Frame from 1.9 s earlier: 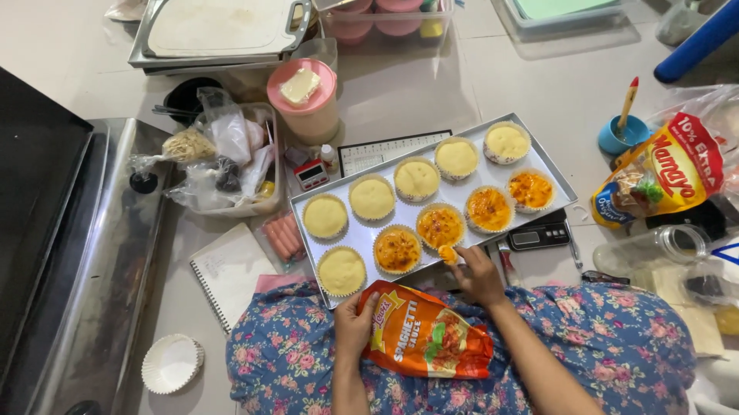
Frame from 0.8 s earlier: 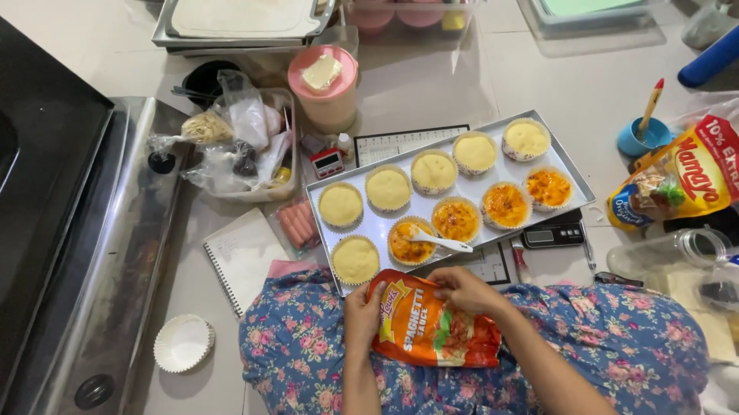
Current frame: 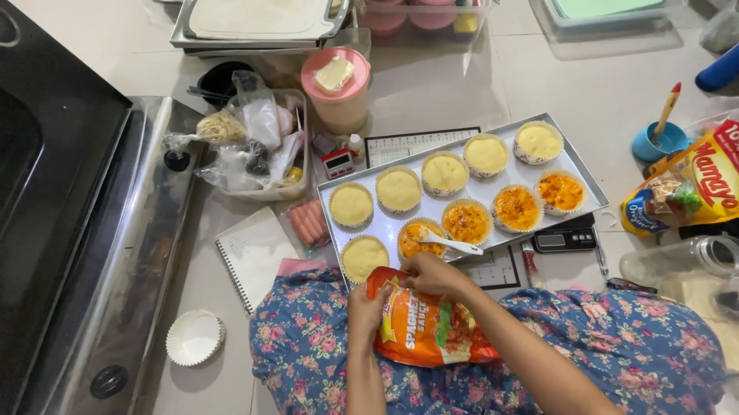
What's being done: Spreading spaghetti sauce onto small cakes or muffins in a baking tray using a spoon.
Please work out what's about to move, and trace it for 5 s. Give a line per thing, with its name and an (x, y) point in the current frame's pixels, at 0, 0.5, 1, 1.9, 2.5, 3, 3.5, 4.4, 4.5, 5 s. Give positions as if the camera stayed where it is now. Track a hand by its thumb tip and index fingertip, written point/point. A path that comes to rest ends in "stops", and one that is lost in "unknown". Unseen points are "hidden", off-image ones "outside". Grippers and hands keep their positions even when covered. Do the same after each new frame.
orange spaghetti sauce pouch: (430, 324) (415, 321) (425, 308) (422, 318) (415, 314) (414, 316) (414, 320) (447, 352) stops
white plastic spoon: (450, 242) (450, 242) (450, 242) (450, 242) (450, 242) (450, 242) (450, 242) (419, 231) (404, 239) (372, 234)
left hand: (390, 290)/(386, 287) (373, 272)/(377, 285) (388, 315)/(380, 291) (380, 297)/(382, 303) (373, 281)/(373, 284) (369, 278)/(375, 289) (371, 279)/(373, 297) (406, 345)/(414, 332) (407, 335)/(412, 329) (405, 342)/(411, 336)
right hand: (405, 285)/(406, 287) (379, 270)/(389, 276) (414, 300)/(401, 261) (390, 289)/(399, 288) (384, 280)/(383, 271) (380, 275)/(383, 274) (378, 274)/(393, 276) (449, 238)/(445, 231) (429, 242)/(423, 235) (387, 227)/(386, 229)

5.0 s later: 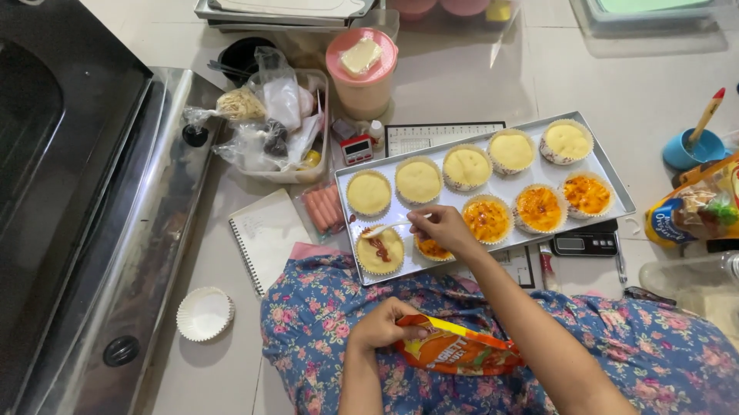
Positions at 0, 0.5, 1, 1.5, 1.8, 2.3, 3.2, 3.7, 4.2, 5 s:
white plastic spoon: (394, 225) (412, 242) (405, 243) (399, 229) (393, 238) (393, 224) (389, 234) (419, 232) (404, 236) (409, 230)
right hand: (411, 218)/(409, 220) (434, 240)/(428, 227) (427, 233)/(419, 229) (420, 226)/(415, 220) (412, 234)/(405, 228) (411, 216)/(406, 215) (403, 229)/(398, 224) (442, 225)/(435, 222) (427, 231)/(418, 223) (429, 228)/(422, 221)

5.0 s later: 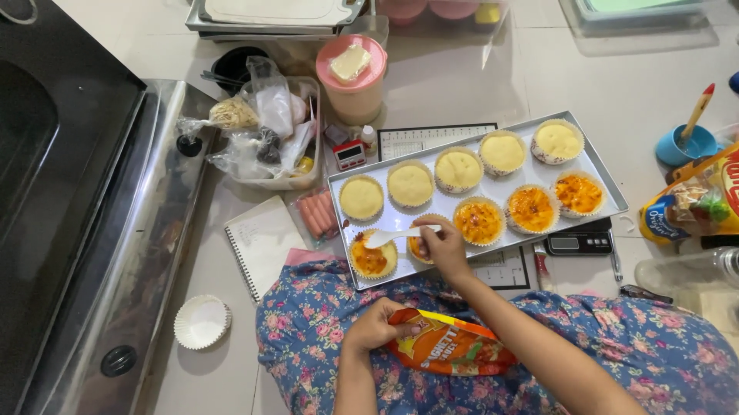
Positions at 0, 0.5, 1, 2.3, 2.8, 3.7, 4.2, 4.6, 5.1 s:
white plastic spoon: (402, 233) (410, 228) (386, 238) (365, 223) (360, 226) (416, 250) (413, 245) (407, 243) (416, 242)
right hand: (422, 230)/(415, 224) (431, 223)/(425, 219) (412, 246)/(397, 238) (383, 229)/(374, 220) (375, 234)/(367, 224) (447, 261)/(433, 250) (434, 244)/(427, 238) (422, 244)/(417, 237) (440, 239)/(430, 241)

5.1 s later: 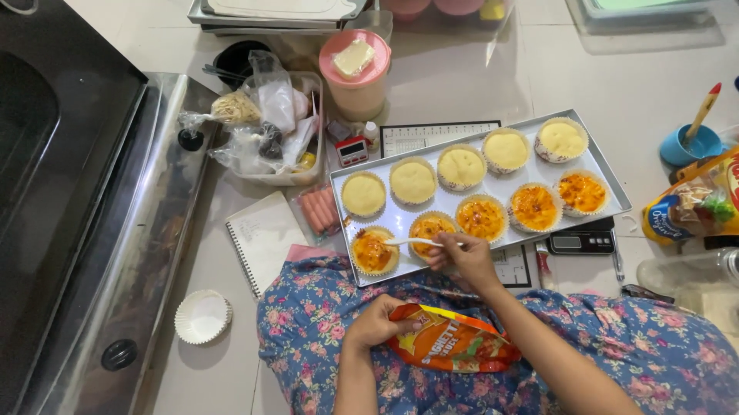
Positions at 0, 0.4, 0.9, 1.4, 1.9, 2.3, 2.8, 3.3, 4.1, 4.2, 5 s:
orange spaghetti sauce pouch: (454, 339) (453, 339) (454, 335) (453, 324) (453, 321) (454, 321) (452, 323) (444, 324) (431, 318) (430, 317) (447, 330)
white plastic spoon: (418, 241) (414, 252) (455, 229) stops
left hand: (418, 327)/(422, 321) (418, 326)/(423, 320) (419, 320)/(420, 317) (414, 303)/(412, 297) (413, 299)/(410, 295) (417, 298)/(412, 297) (432, 311)/(420, 300) (410, 284)/(409, 301) (388, 274)/(390, 285) (386, 272)/(389, 286) (417, 308)/(413, 302)
right hand: (442, 238)/(432, 240) (430, 248)/(426, 250) (478, 240)/(474, 233) (482, 244)/(492, 241) (445, 310)/(438, 272) (455, 292)/(448, 291) (439, 313)/(438, 298) (416, 285)/(414, 280) (397, 266)/(401, 268) (396, 266)/(401, 270) (485, 239)/(481, 232)

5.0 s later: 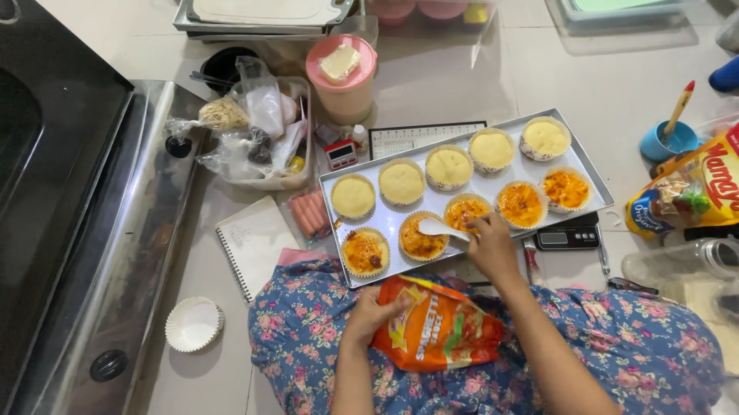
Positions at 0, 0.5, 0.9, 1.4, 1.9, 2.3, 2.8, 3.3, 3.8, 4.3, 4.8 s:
orange spaghetti sauce pouch: (438, 326) (446, 342) stops
white plastic spoon: (448, 231) (454, 234) (414, 238) (396, 242) (400, 234) (397, 240) (381, 248) (382, 234) (399, 246) (382, 250) (383, 259)
left hand: (408, 305)/(404, 299) (415, 338)/(415, 331) (415, 340)/(418, 328) (415, 334)/(414, 326) (414, 334)/(413, 328) (413, 334)/(414, 325) (412, 331)/(412, 322) (413, 332)/(409, 326) stops
right hand: (473, 235)/(468, 229) (471, 250)/(475, 237) (435, 235)/(434, 224) (414, 235)/(412, 230) (416, 232)/(415, 224) (417, 235)/(415, 228) (399, 244)/(395, 236) (394, 231)/(393, 225) (410, 259)/(405, 245) (401, 267)/(389, 257) (403, 284)/(395, 272)

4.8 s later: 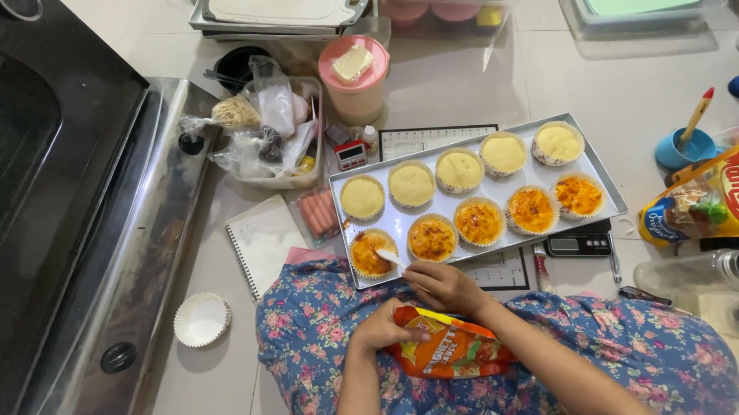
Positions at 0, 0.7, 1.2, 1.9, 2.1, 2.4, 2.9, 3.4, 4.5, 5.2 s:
white plastic spoon: (395, 261) (393, 256) (390, 251) (391, 259) (394, 258) (392, 261) (417, 234) (416, 229) (400, 230) (388, 241)
right hand: (415, 286)/(408, 275) (405, 295)/(396, 273) (409, 276)/(395, 264) (414, 285)/(409, 272) (409, 283)/(401, 270) (410, 288)/(397, 276) (434, 229)/(431, 223) (435, 215)/(431, 209) (402, 216)/(395, 196) (390, 231)/(391, 223)

